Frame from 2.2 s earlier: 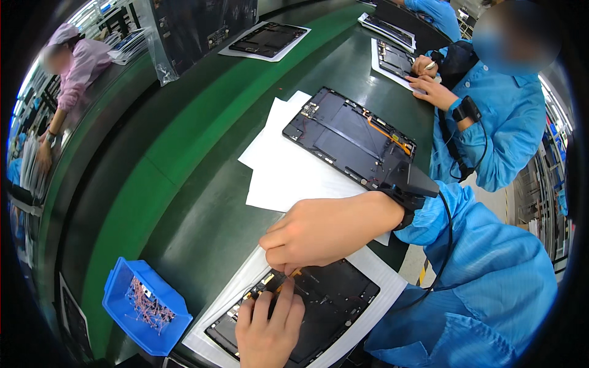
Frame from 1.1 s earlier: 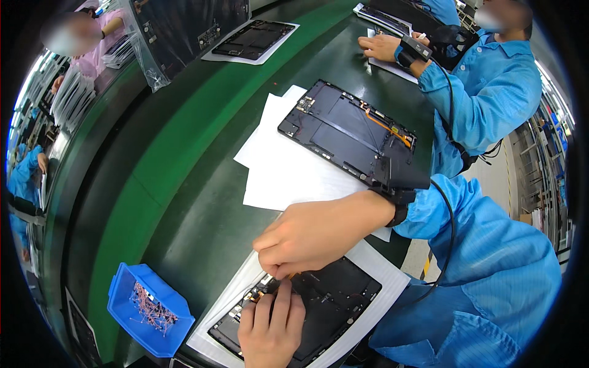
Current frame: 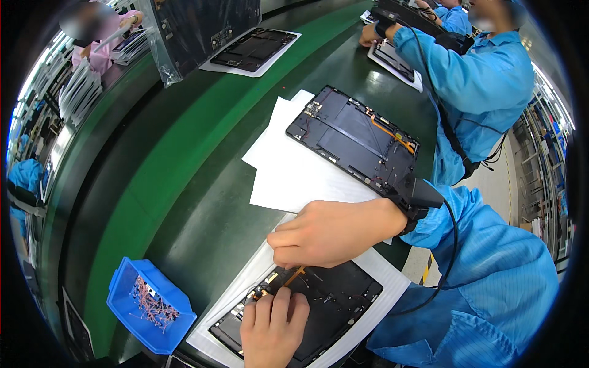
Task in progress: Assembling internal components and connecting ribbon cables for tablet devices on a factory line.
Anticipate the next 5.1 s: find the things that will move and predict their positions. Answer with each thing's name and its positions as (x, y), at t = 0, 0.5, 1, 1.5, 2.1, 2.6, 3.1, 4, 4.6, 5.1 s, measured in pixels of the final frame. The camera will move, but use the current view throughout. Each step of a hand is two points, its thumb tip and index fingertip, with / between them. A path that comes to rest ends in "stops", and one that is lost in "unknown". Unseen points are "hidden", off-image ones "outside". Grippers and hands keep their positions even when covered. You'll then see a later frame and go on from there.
right hand: (298, 268)/(295, 257) (293, 268)/(294, 256) (307, 270)/(305, 263) (298, 262)/(292, 252) (303, 272)/(303, 259) (308, 278)/(290, 263) (317, 269)/(319, 262) (310, 282)/(316, 273) (292, 259)/(292, 249) (292, 264)/(296, 251)

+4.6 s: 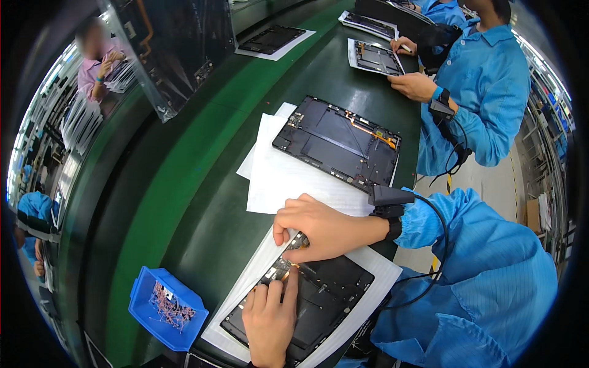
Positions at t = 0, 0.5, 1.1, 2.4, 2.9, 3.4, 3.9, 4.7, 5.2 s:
black tablet housing with orange ribbon cable: (300, 301) (298, 304) (299, 301) outside outside outside outside outside (320, 316)
left hand: (292, 293)/(294, 272) (291, 292)/(294, 269) (274, 355)/(262, 357) outside outside outside outside outside (333, 341)/(335, 337)
right hand: (288, 255)/(287, 247) (290, 260)/(292, 248) (342, 246)/(347, 238) outside unknown

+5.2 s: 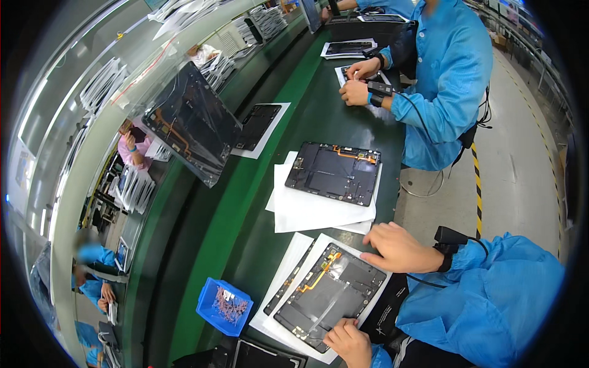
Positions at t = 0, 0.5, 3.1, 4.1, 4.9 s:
black tablet housing with orange ribbon cable: (329, 296) (325, 294) (183, 280) stops
black tablet housing with orange ribbon cable: (283, 287) hidden (314, 290) (320, 294) (320, 294)
white foam sheet: (281, 276) (281, 276) (319, 292) (321, 296) (321, 296)
small wired component: hidden hidden hidden (219, 306) (291, 272)
left hand: (352, 323)/(353, 320) (359, 317)/(357, 317) outside/(298, 367) (288, 315)/(297, 306) (292, 278)/(303, 275)
right hand: (363, 259)/(365, 244) (349, 249)/(347, 243) (357, 263)/(342, 259) (220, 308)/(220, 306) (302, 267)/(296, 263)

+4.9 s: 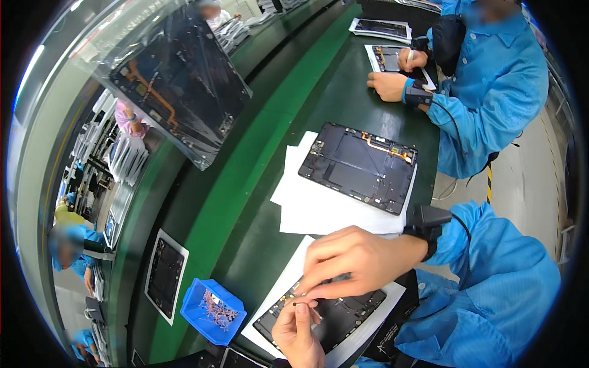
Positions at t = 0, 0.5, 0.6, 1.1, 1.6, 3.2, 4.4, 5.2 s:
small wired component: (299, 296) (326, 301) (327, 273) (338, 265) (324, 253) hidden hidden hidden
left hand: (298, 301)/(311, 296) (329, 305)/(333, 302) (316, 297)/(310, 288) (312, 280)/(310, 269) (313, 281)/(311, 276) (313, 305)/(318, 292) (313, 304)/(321, 289) (315, 299)/(312, 296)
right hand: (315, 298)/(308, 290) (334, 295)/(328, 290) (335, 273)/(333, 270) (342, 258)/(340, 256) (326, 252)/(326, 249) (313, 276)/(311, 271) (322, 275)/(323, 269) (328, 287)/(312, 284)

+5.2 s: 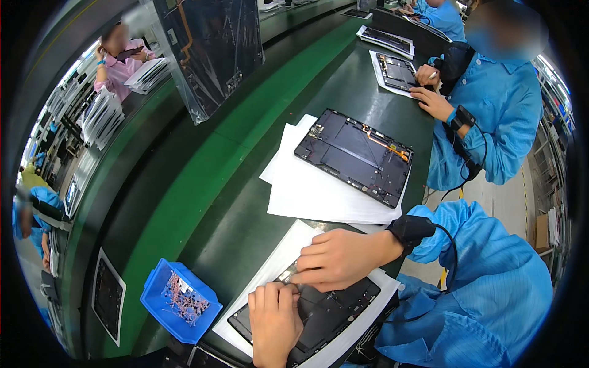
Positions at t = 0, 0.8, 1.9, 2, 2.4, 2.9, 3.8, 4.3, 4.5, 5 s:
black tablet housing with orange ribbon cable: (308, 308) (308, 304) (309, 302) (310, 302) (308, 303) (308, 303) (308, 306) (307, 305) (305, 302) (294, 356)
left hand: (298, 296)/(295, 292) (294, 292)/(294, 274) (292, 293)/(293, 273) (293, 294)/(295, 272) (292, 300)/(299, 273) (297, 299)/(303, 278) (303, 296)/(306, 279) (290, 343)/(270, 329) (283, 356)/(275, 360) outside
right hand: (315, 282)/(298, 278) (324, 276)/(325, 269) (323, 275)/(322, 267) (322, 278)/(317, 272) (324, 282)/(317, 274) (305, 261)/(303, 255) (306, 265)/(307, 252) (341, 262)/(344, 253) (352, 267)/(356, 259) (350, 318)/(338, 316)

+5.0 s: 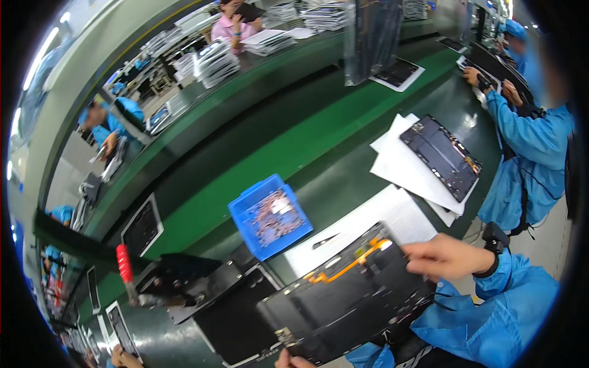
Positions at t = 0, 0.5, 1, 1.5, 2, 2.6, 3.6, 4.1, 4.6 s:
black tablet housing with orange ribbon cable: (348, 296) (250, 312) (253, 315) (269, 325) (260, 319) (251, 325) (374, 255) (296, 204) (249, 148)
white foam sheet: (368, 235) (368, 235) (368, 235) (368, 235) (368, 235) (368, 235) (375, 256) (288, 209) (248, 152)
red-handled press lever: (123, 263) (123, 263) (130, 261) (180, 334) (187, 333) (126, 266) stops
left hand: (295, 355)/(286, 347) (230, 343)/(214, 341) (268, 341)/(256, 331) (271, 344)/(255, 333) (271, 346)/(254, 344) (260, 358)/(261, 357) (385, 300)/(389, 290) (398, 305)/(399, 304) (398, 292)/(393, 287)
right hand: (411, 265)/(399, 266) (292, 306)/(278, 273) (124, 252)/(155, 241) (200, 366)/(201, 354) (190, 367)/(199, 358) (135, 277)/(140, 260) (423, 228)/(426, 224) (289, 142)/(278, 135) (279, 122)/(280, 122)

